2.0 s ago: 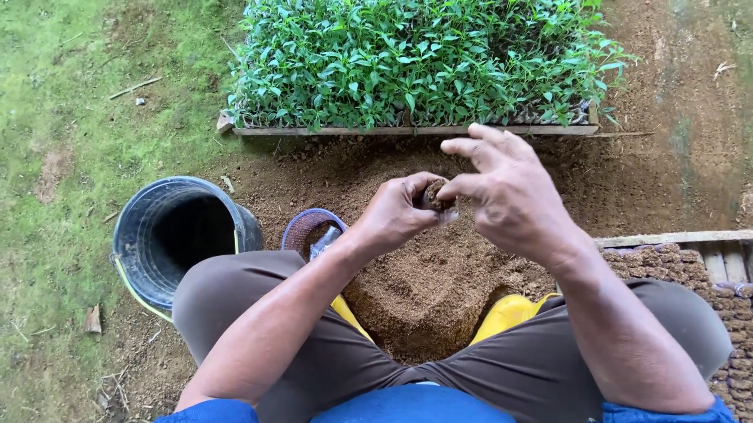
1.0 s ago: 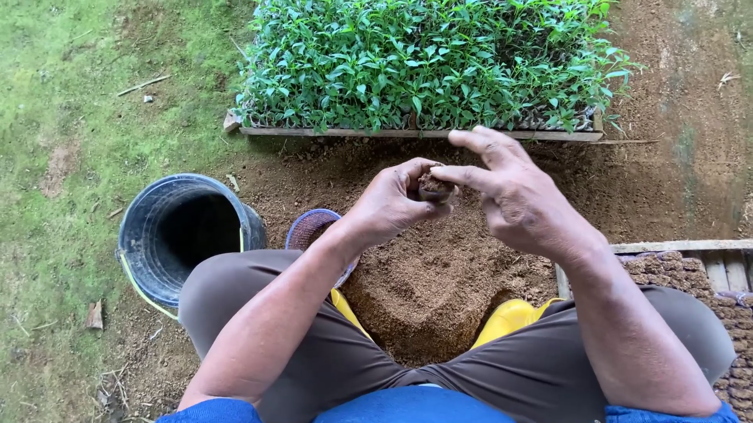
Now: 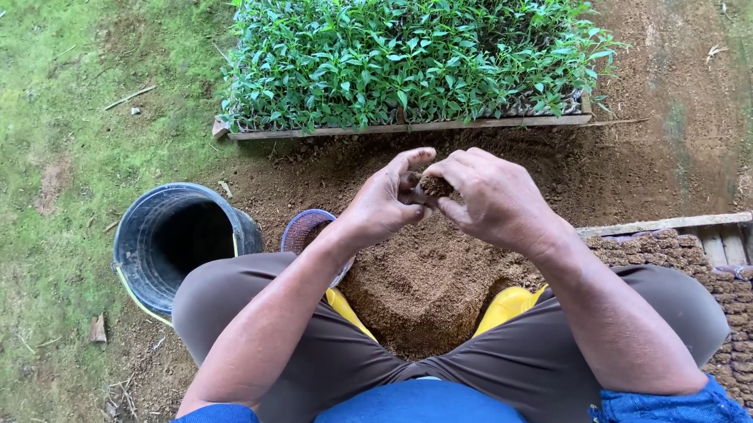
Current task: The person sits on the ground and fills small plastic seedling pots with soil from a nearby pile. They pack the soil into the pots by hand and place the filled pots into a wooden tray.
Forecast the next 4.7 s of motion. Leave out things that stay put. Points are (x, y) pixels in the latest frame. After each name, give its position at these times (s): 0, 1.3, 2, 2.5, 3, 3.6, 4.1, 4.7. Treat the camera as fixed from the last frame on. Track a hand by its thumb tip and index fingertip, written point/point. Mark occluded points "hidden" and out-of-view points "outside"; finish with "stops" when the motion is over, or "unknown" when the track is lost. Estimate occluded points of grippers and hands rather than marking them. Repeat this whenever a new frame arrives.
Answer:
small soil-filled plastic pot: (433, 188) (472, 137) (684, 212) (657, 219) (659, 222) (660, 223) hidden hidden
left hand: (425, 212)/(431, 154) (411, 202)/(400, 153) (397, 197)/(391, 170) (392, 197)/(389, 176) (399, 198)/(393, 178) (403, 200)/(394, 183) (411, 205)/(402, 190) (342, 199)/(339, 151)
right hand: (441, 196)/(432, 170) (490, 119)/(492, 134) (690, 218)/(689, 204) (678, 229)/(664, 216) (677, 224)/(671, 224) (664, 222)/(673, 233) (691, 223)/(698, 227) (649, 179)/(645, 159)

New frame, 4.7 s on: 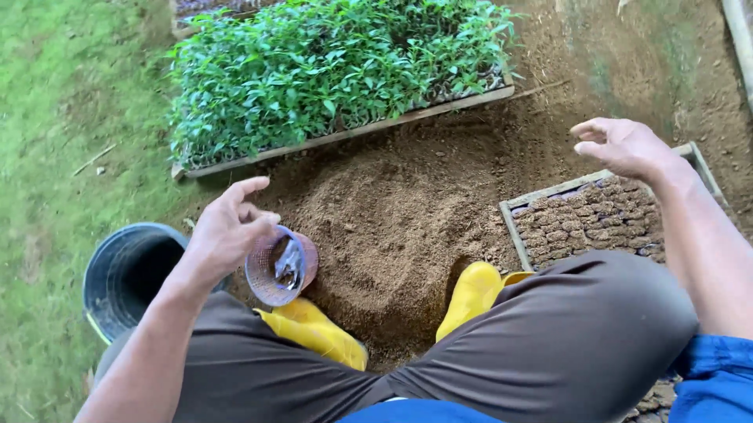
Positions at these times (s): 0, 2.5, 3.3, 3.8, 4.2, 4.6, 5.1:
thin green weed sprig: hidden hidden hidden (349, 58) (399, 87) (430, 86) (459, 85)
right hand: (583, 150)/(578, 130) (389, 100)/(383, 102) unknown

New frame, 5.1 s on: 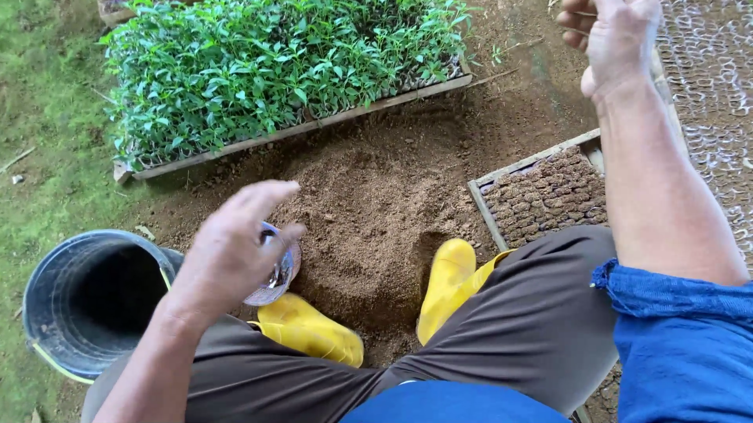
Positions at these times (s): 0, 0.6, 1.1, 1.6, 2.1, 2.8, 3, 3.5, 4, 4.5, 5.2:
small clear plastic seedling bag: hidden hidden hidden hidden hidden (267, 249) (259, 247) (259, 251) (267, 252) (362, 236) (381, 227)
left hand: (297, 233)/(295, 187) (287, 235)/(289, 228) (297, 245)/(282, 245) (286, 248)/(280, 253) (290, 254)/(284, 260) (258, 254)/(257, 263) (255, 249)/(250, 256) (258, 259)/(258, 264) (257, 252)/(262, 263) (339, 236)/(345, 258) (374, 229)/(376, 226)
right hand: outside (444, 227)/(434, 209) (459, 220)/(449, 198) (463, 219)/(457, 196) (462, 219)/(453, 196) (465, 221)/(458, 198) (466, 224)/(459, 202) (463, 225)/(457, 204) (464, 223)/(455, 201) (402, 218)/(390, 190) (389, 219)/(388, 222)

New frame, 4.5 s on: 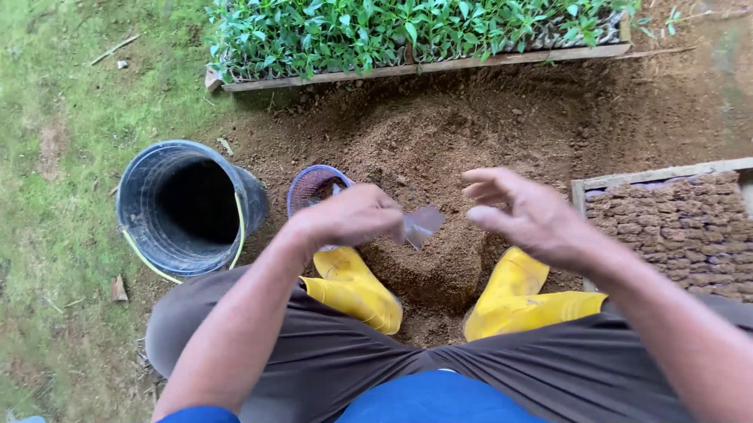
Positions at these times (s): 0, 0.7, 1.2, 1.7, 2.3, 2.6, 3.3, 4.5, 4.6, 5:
small clear plastic seedling bag: (420, 224) (443, 219) (452, 196) (459, 211) (448, 196) (453, 198) (458, 186) (458, 212) stops
left hand: (397, 219)/(396, 242) (435, 220)/(439, 217) (448, 204)/(447, 202) (455, 198)/(452, 217) (439, 182)/(440, 195) (448, 190)/(449, 197) (451, 192)/(448, 208) (449, 189)/(443, 220) (447, 186)/(440, 218) (451, 192)/(447, 202)
right hand: (472, 219)/(465, 181) (454, 212)/(451, 214) (462, 195)/(456, 192) (473, 186)/(464, 214) (486, 173)/(455, 187) (463, 185)/(454, 188) (472, 176)/(457, 198) (472, 182)/(457, 213) (467, 186)/(457, 206) (465, 183)/(454, 208)

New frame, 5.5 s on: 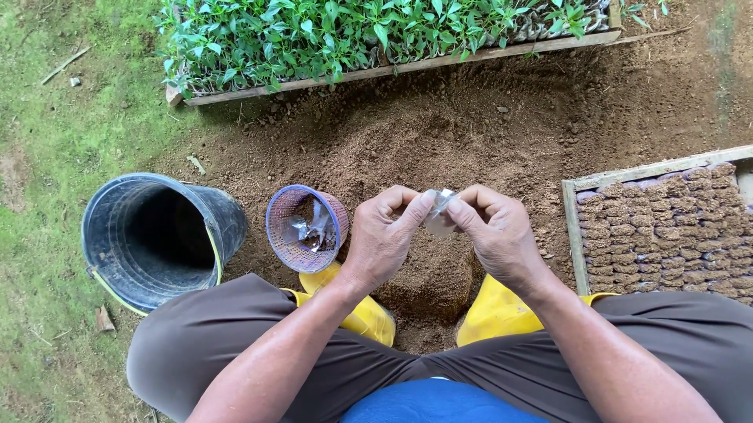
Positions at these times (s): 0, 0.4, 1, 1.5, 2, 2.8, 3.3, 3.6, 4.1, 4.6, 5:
small clear plastic seedling bag: (440, 210) (438, 212) (452, 186) (436, 195) (436, 198) (441, 198) (438, 203) (437, 198) (438, 204) (449, 198) (433, 200)
left hand: (430, 197)/(431, 213) (425, 195)/(426, 214) (406, 177)/(421, 194) (441, 208)/(433, 208) (433, 210)/(431, 209) (422, 220)/(436, 195) (436, 230)/(446, 212) (436, 214)/(436, 203) (430, 205)/(434, 205) (438, 209)/(438, 212) (437, 206)/(438, 206)
right hand: (449, 201)/(444, 211) (450, 211)/(447, 188) (461, 190)/(456, 191) (445, 203)/(442, 201) (452, 200)/(448, 199) (455, 198)/(449, 196) (454, 195)/(445, 195) (452, 199)/(444, 197) (452, 199)/(446, 210) (466, 191)/(453, 207) (446, 199)/(441, 209)

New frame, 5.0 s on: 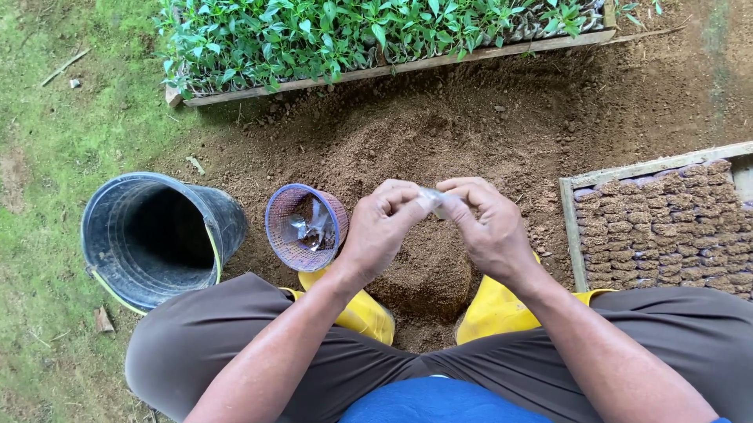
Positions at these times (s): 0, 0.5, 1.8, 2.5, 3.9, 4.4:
small clear plastic seedling bag: (432, 201) (435, 198) (441, 197) (404, 157) (421, 201) (418, 202)
left hand: (435, 207)/(436, 207) (438, 215)/(437, 211) (423, 208)/(436, 186) (405, 175)/(413, 156) (409, 222)/(412, 205) (411, 223)/(410, 211)
right hand: (444, 200)/(439, 210) (448, 196)/(443, 215) (457, 193)/(450, 207) (445, 182)/(448, 169) (451, 121)/(436, 160) (427, 146)/(414, 158)

